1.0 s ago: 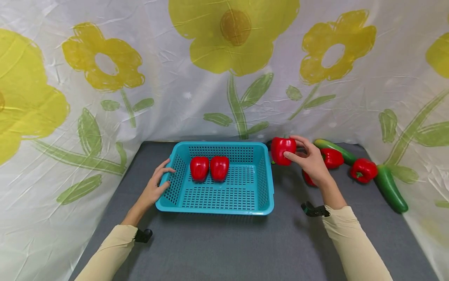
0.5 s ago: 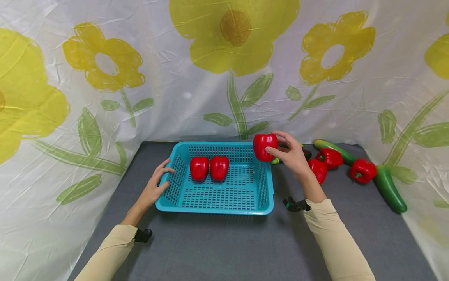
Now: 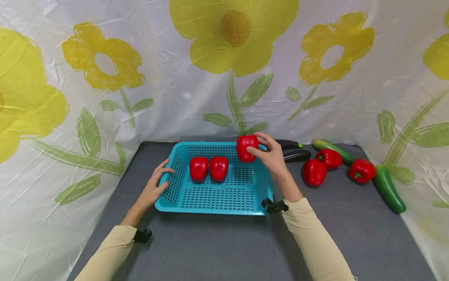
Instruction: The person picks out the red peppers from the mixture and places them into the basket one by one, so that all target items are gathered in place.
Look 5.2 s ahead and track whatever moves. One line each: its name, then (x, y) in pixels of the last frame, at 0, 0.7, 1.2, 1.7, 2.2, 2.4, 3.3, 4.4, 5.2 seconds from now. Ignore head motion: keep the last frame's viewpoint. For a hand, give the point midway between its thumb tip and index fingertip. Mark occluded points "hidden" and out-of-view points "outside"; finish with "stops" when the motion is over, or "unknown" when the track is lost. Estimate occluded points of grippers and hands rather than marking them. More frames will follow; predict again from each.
red bell pepper: (247, 148) (239, 157) (237, 161) (238, 164) (238, 167) stops
right hand: (246, 141) (237, 150) (234, 153) (234, 156) (233, 158) (233, 159) (233, 153) (251, 154) (272, 160)

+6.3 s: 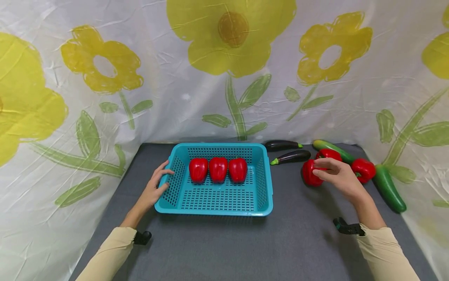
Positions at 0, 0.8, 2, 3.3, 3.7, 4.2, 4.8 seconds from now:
red bell pepper: (312, 173) (312, 173) (313, 174) (313, 172) (310, 169) (302, 162) (286, 152)
right hand: (308, 166) (317, 166) (308, 168) (309, 166) (308, 162) (299, 156) (283, 146)

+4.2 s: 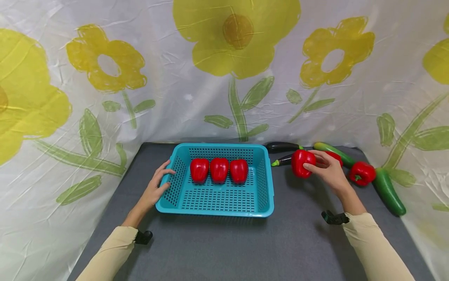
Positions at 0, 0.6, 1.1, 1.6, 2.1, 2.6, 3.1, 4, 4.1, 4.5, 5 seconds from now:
red bell pepper: (304, 163) (288, 153) (275, 150) (261, 148) (245, 149) (227, 155) (212, 164) (201, 179) stops
right hand: (300, 157) (284, 147) (272, 145) (258, 143) (242, 143) (225, 149) (207, 158) (197, 172) stops

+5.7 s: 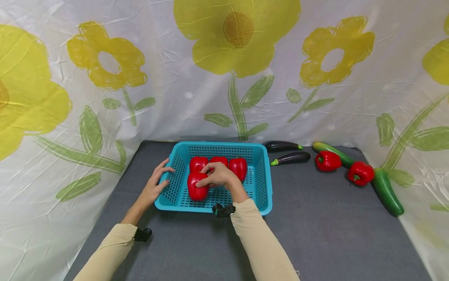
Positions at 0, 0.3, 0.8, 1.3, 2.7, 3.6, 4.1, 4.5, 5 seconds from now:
red bell pepper: (198, 187) (197, 186) (187, 192) stops
right hand: (195, 178) (195, 177) (197, 172) (202, 164) (249, 158) (291, 165) (313, 162) (322, 158) (321, 154)

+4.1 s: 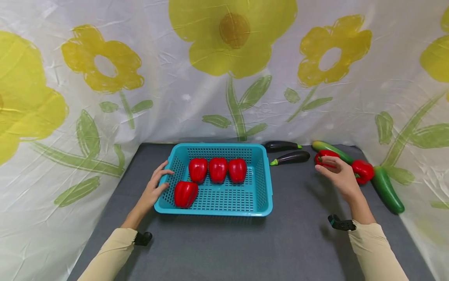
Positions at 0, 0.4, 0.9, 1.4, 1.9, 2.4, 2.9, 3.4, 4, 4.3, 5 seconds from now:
red bell pepper: (327, 159) (327, 159) (327, 160) (327, 160) (326, 160) (326, 158) (321, 159) (314, 157) (310, 155) (307, 157) (295, 158)
right hand: (312, 162) (322, 157) (320, 153) (318, 153) (318, 155) (317, 152) (310, 154) (307, 151) (302, 155) (299, 155) (290, 152)

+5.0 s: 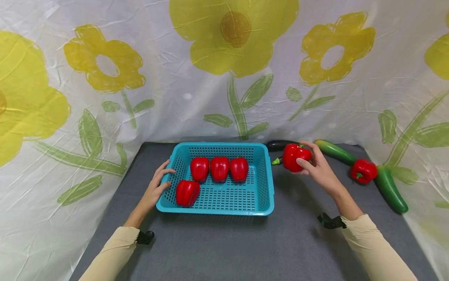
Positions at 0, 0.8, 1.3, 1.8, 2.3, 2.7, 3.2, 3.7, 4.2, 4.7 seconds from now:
red bell pepper: (297, 157) (279, 158) (259, 161) (241, 168) (232, 170) (220, 172) (212, 180) (211, 183) (210, 188) (208, 193)
right hand: (292, 151) (273, 158) (254, 160) (239, 166) (227, 166) (217, 169) (209, 175) (209, 179) (207, 184) (206, 188)

